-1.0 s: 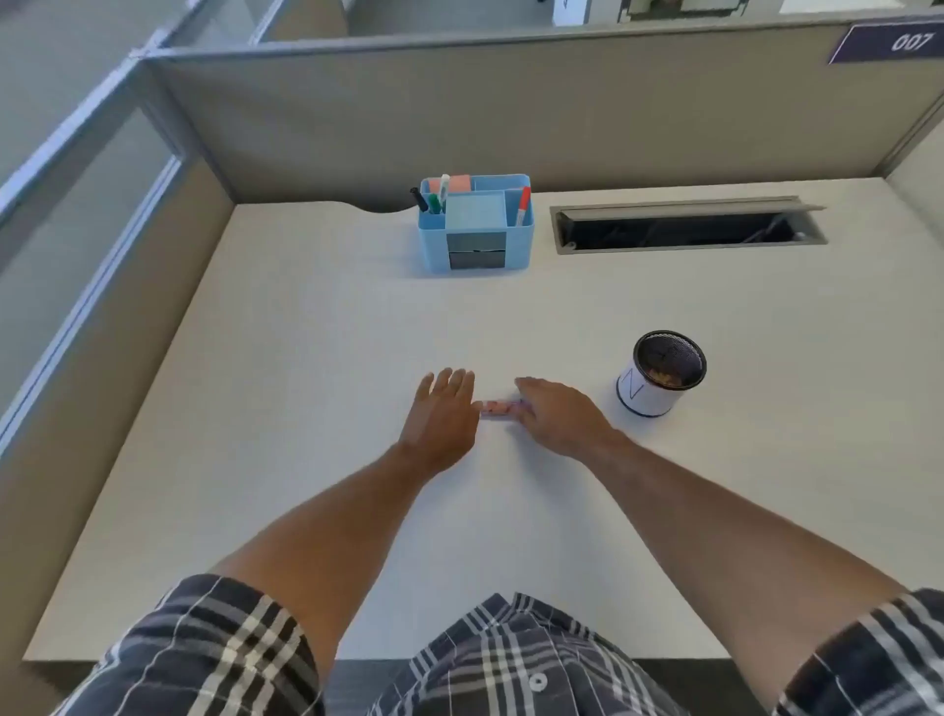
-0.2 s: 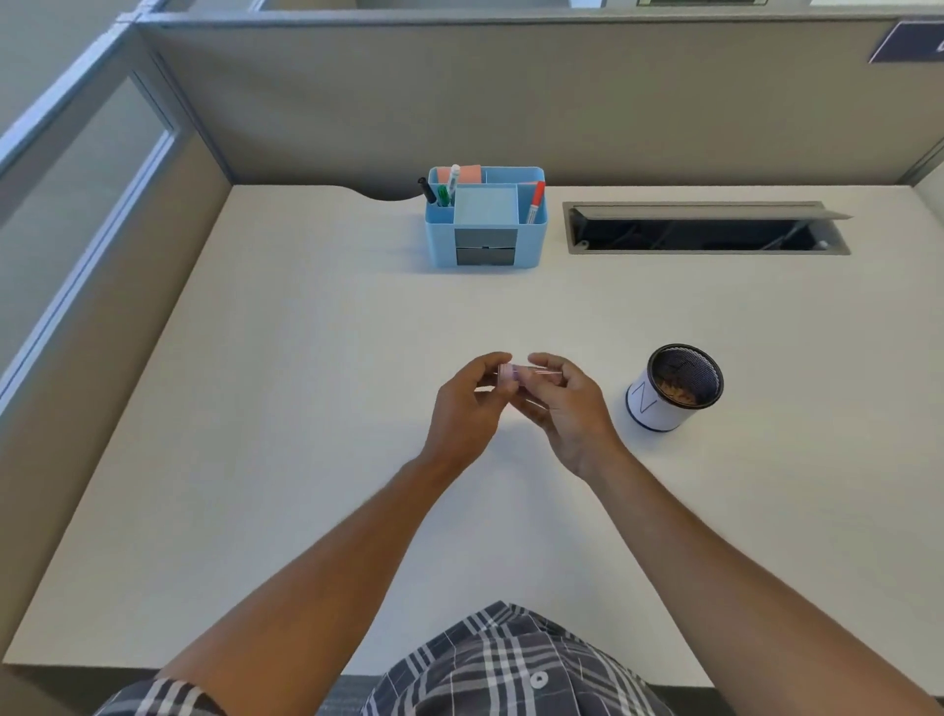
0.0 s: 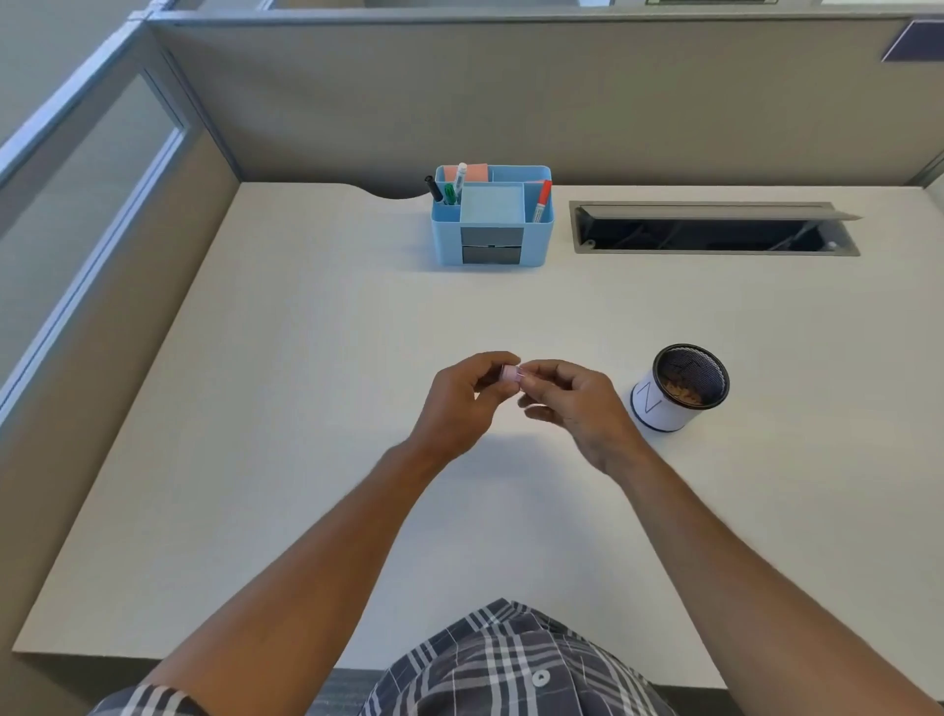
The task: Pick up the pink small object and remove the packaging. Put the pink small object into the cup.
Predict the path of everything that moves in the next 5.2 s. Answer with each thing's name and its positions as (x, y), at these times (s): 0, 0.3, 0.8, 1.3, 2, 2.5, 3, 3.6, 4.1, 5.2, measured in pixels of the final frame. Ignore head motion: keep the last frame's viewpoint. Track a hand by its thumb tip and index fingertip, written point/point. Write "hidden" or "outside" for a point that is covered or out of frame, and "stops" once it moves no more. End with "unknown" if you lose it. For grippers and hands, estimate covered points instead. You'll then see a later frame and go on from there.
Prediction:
small translucent pink sharpener tube: (509, 375) (513, 372) (517, 363) (518, 361) hidden hidden (522, 344) (516, 358) (523, 352) (638, 348)
small lilac sharpener cap: hidden hidden hidden hidden hidden hidden (526, 334) hidden hidden (710, 342)
left hand: (511, 378)/(514, 364) (516, 373)/(524, 382) (520, 365)/(527, 373) (519, 360)/(520, 380) (504, 335)/(507, 376) (509, 330)/(515, 374) (521, 351)/(528, 338) (528, 362)/(530, 349) (518, 353)/(528, 345) (629, 360)/(633, 336)
right hand: (521, 378)/(516, 374) (525, 380)/(512, 365) (531, 379)/(522, 357) (528, 366)/(515, 372) (520, 370)/(504, 370) (524, 369)/(508, 365) (540, 343)/(516, 331) (526, 332)/(518, 354) (532, 329)/(515, 354) (708, 340)/(701, 337)

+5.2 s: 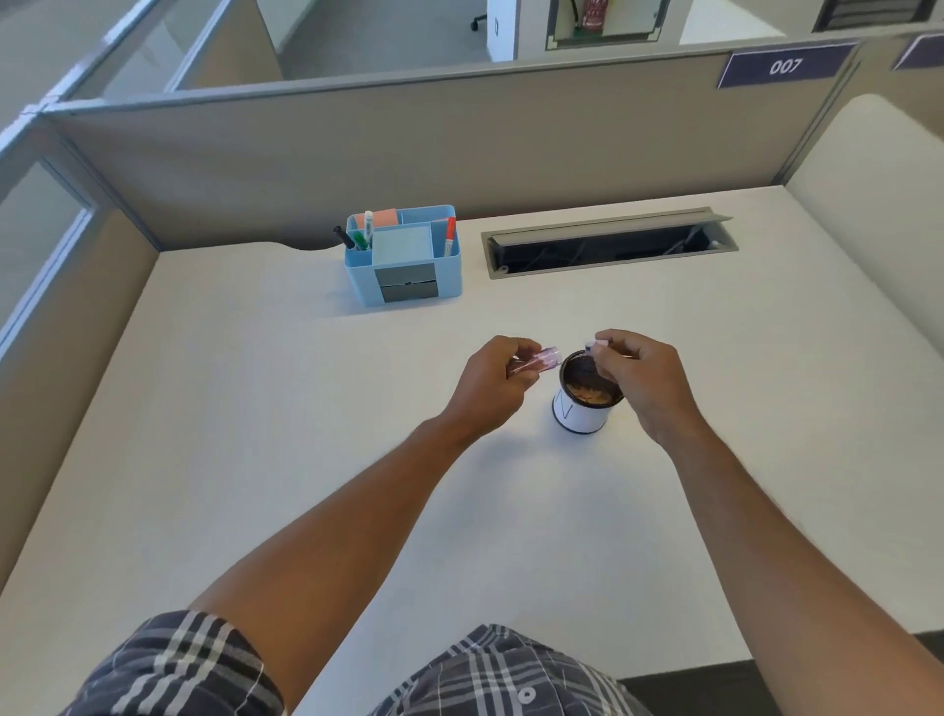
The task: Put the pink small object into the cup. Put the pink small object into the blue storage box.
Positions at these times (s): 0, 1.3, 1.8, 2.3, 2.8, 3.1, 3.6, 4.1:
small translucent pink sharpener tube: (537, 360) (538, 359) (509, 359) (476, 365) (451, 364) (434, 368) (394, 311) (403, 244)
small lilac sharpener cap: (596, 345) (583, 349) (532, 353) (497, 359) (468, 357) (453, 361) (409, 308) (416, 240)
left hand: (530, 372)/(532, 349) (518, 369)/(522, 356) (492, 378)/(495, 358) (456, 386)/(459, 365) (423, 382)/(431, 367) (419, 379)/(423, 369) (376, 320)/(378, 301) (378, 253)/(387, 235)
right hand: (593, 344)/(589, 342) (585, 350)/(582, 343) (534, 353)/(528, 343) (495, 364)/(492, 344) (468, 364)/(463, 341) (451, 368)/(448, 351) (427, 399)/(447, 373) (437, 412)/(446, 388)

